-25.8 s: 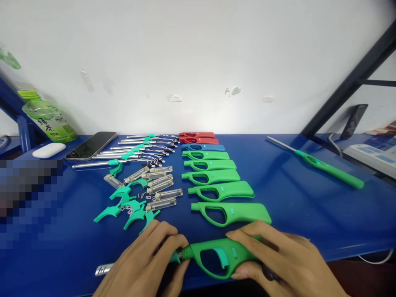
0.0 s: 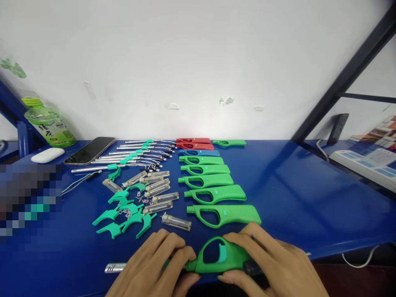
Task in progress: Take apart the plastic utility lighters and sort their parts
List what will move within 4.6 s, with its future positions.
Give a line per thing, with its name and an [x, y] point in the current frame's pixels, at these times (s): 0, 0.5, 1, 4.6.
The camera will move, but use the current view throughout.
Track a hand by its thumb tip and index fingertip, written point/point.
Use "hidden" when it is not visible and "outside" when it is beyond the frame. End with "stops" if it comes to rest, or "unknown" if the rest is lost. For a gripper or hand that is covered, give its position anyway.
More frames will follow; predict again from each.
green utility lighter: [223, 257] [223, 258] [223, 259] [233, 245]
right hand: [225, 267]/[224, 240] [228, 265]/[227, 242] [217, 277]/[216, 234] [266, 189]/[264, 182]

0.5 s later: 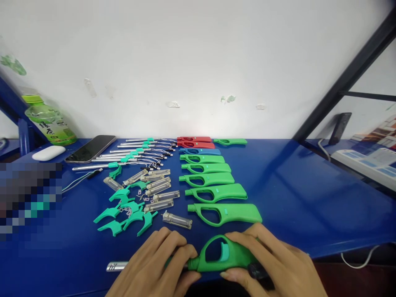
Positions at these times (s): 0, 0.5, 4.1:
green utility lighter: [224, 256] [224, 257] [233, 243]
right hand: [229, 263]/[228, 240] [218, 275]/[217, 232] [268, 188]/[265, 181]

